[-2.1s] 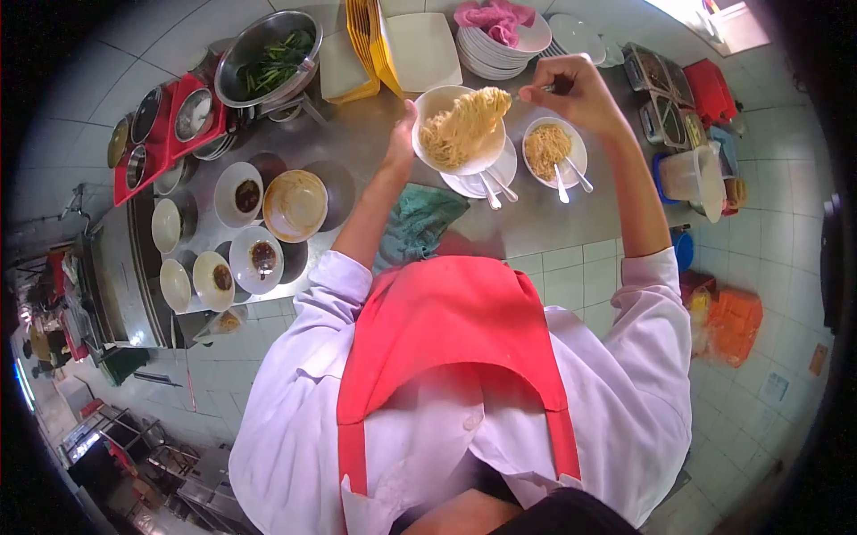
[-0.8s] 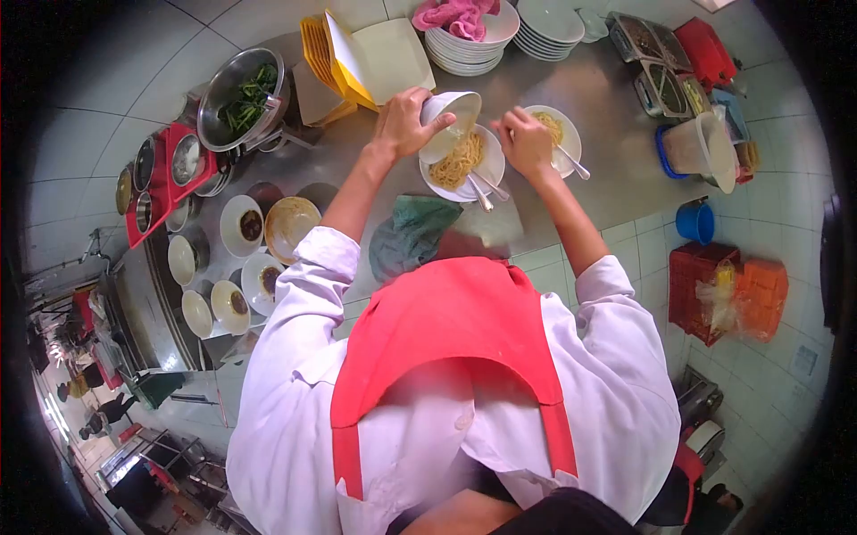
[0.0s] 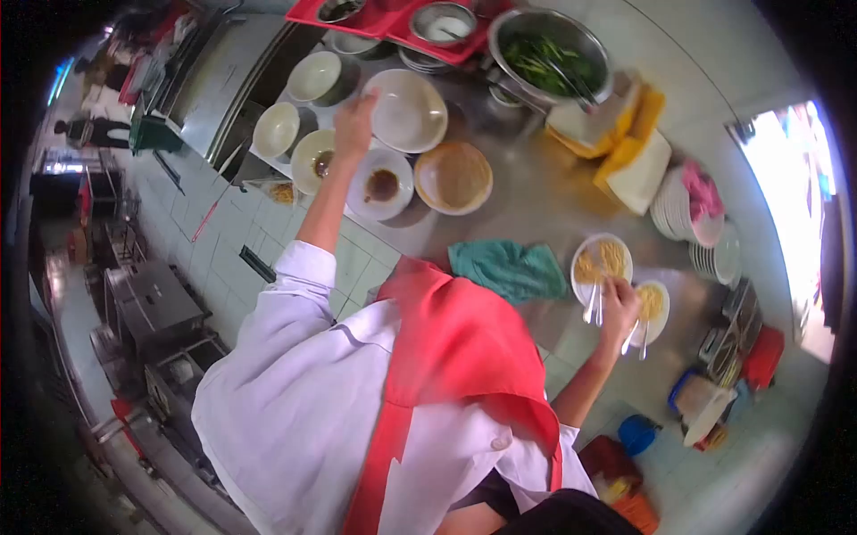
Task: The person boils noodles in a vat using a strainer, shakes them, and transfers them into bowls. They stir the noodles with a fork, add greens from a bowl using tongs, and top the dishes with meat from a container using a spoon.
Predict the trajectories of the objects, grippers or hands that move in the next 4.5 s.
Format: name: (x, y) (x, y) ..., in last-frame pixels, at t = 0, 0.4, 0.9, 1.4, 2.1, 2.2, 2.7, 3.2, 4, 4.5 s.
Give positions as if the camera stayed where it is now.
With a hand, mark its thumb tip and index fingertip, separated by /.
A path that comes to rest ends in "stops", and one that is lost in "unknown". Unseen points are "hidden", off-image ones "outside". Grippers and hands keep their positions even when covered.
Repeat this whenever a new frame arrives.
white mixing bowl: (404, 111) (349, 98) (352, 110) stops
metal mixing fork: (465, 117) (371, 64) (366, 86) hidden hidden hidden hidden hidden hidden hidden
steel bowl of greens: (550, 58) (550, 58) (550, 58) (550, 58) (576, 225) (576, 252) (564, 271) (536, 259) (532, 265) (538, 274)
metal tongs: (568, 78) (568, 78) (568, 78) (568, 78) (583, 235) (582, 257) (634, 282) (646, 266) (636, 250) (585, 279)
left hand: (373, 92)/(376, 107) (322, 84)/(325, 103) (328, 93)/(334, 103) (472, 69)/(468, 77) (528, 241)/(521, 246) (531, 263)/(522, 268) (523, 283)/(521, 285) (494, 273)/(492, 277) (493, 282)/(488, 287) (500, 297)/(495, 300)
right hand: (608, 278)/(608, 273) (379, 85)/(377, 80) (371, 97)/(373, 87) (565, 77)/(583, 67) (603, 256)/(607, 256) (603, 278)/(606, 273) (650, 289)/(647, 277) (667, 269)/(665, 263) (653, 256)/(655, 252) (608, 289)/(610, 283)

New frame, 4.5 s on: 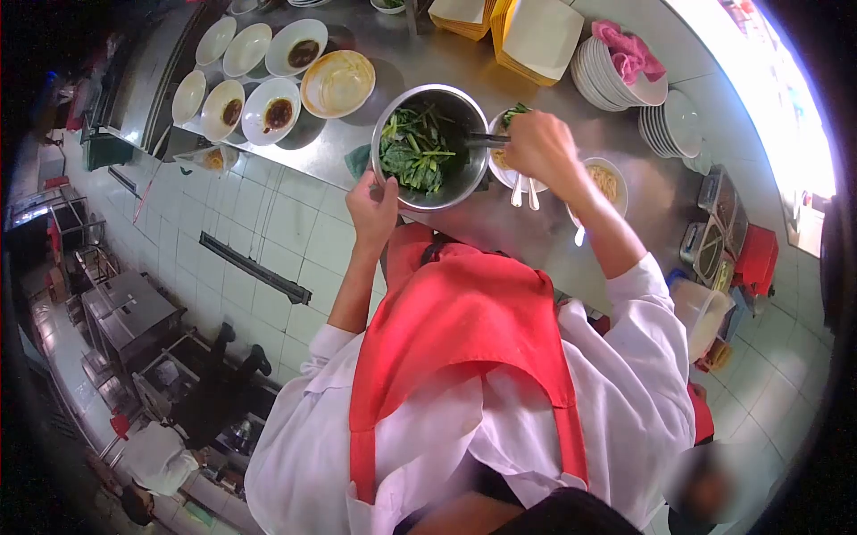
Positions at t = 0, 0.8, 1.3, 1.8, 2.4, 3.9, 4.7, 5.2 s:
metal tongs: (487, 139) (502, 136) (506, 136) (557, 121) (456, 129) (624, 171) (627, 180) (586, 148)
right hand: (522, 147)/(526, 144) (534, 146)/(533, 142) (537, 149)/(536, 141) (585, 131)/(584, 128) (486, 142)/(498, 143) (655, 177)/(654, 177) (653, 202)/(652, 198) (617, 150)/(614, 145)

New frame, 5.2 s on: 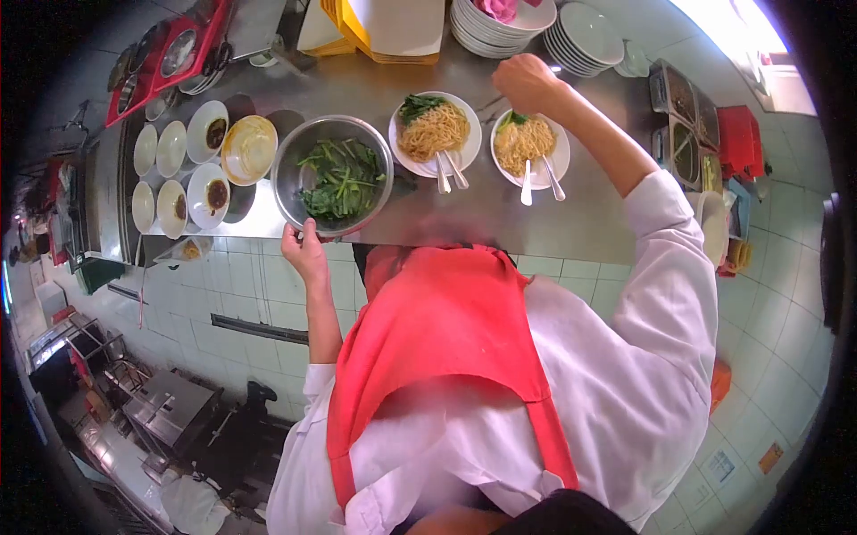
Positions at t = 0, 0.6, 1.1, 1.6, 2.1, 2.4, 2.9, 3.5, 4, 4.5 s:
metal tongs: (491, 104) (542, 107) (533, 110) (543, 126) (396, 172) (340, 186) (352, 153) (542, 102) (558, 117) (531, 108)
right hand: (520, 92)/(516, 88) (567, 102)/(566, 102) (566, 113)/(569, 108) (575, 141)/(579, 150) (418, 181)/(425, 169) (365, 195)/(369, 191) (377, 158)/(376, 156) (572, 102)/(565, 91) (586, 116)/(579, 114) (559, 120)/(556, 107)

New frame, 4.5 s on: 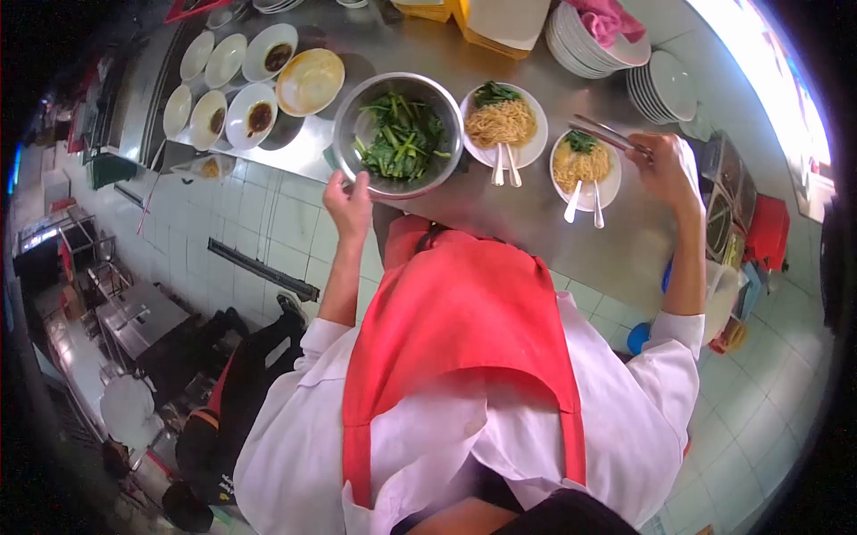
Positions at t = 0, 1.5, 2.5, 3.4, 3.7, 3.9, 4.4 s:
steel bowl of greens: (398, 135) (399, 135) outside outside stops
metal tongs: (607, 135) (634, 143) outside outside hidden hidden hidden
left hand: (363, 172)/(361, 178) (364, 173)/(364, 176) outside outside (396, 150)/(366, 146) (480, 216)/(484, 229) (537, 210)/(524, 223)
right hand: (630, 156)/(630, 143) (657, 155)/(654, 141) outside (600, 125)/(618, 109) (632, 196)/(640, 175) (670, 235)/(676, 215) (751, 245)/(751, 244)

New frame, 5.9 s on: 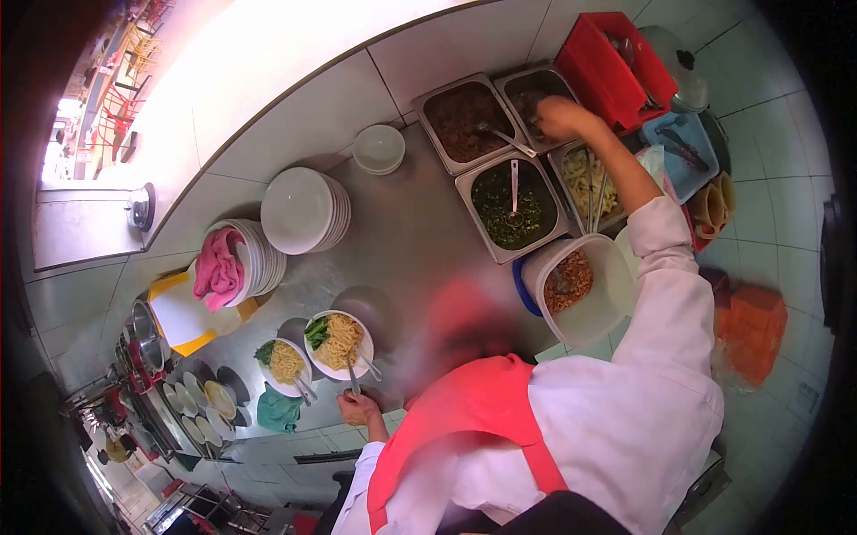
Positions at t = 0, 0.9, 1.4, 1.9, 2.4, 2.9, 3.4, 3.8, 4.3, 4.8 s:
metal serving spoon: hidden (564, 109) (573, 91) (345, 325) (283, 354) (280, 343) (281, 355) (284, 360) (280, 351) (281, 347)
scoop of pale meat: hidden (549, 98) (557, 92) (300, 407) (263, 414) (259, 427) stops
left hand: (347, 390)/(351, 397) (347, 390)/(349, 398) (352, 389)/(353, 392) (334, 371)/(336, 367) (293, 375)/(290, 371) (302, 382)/(299, 374) stops
right hand: (545, 127)/(547, 124) (571, 106)/(571, 114) (586, 101)/(578, 104) (358, 334)/(368, 340) (291, 366)/(299, 368) (293, 361)/(295, 351) (294, 369)/(294, 359) (302, 371)/(298, 360) (298, 365)/(298, 357) (298, 356)/(296, 348)

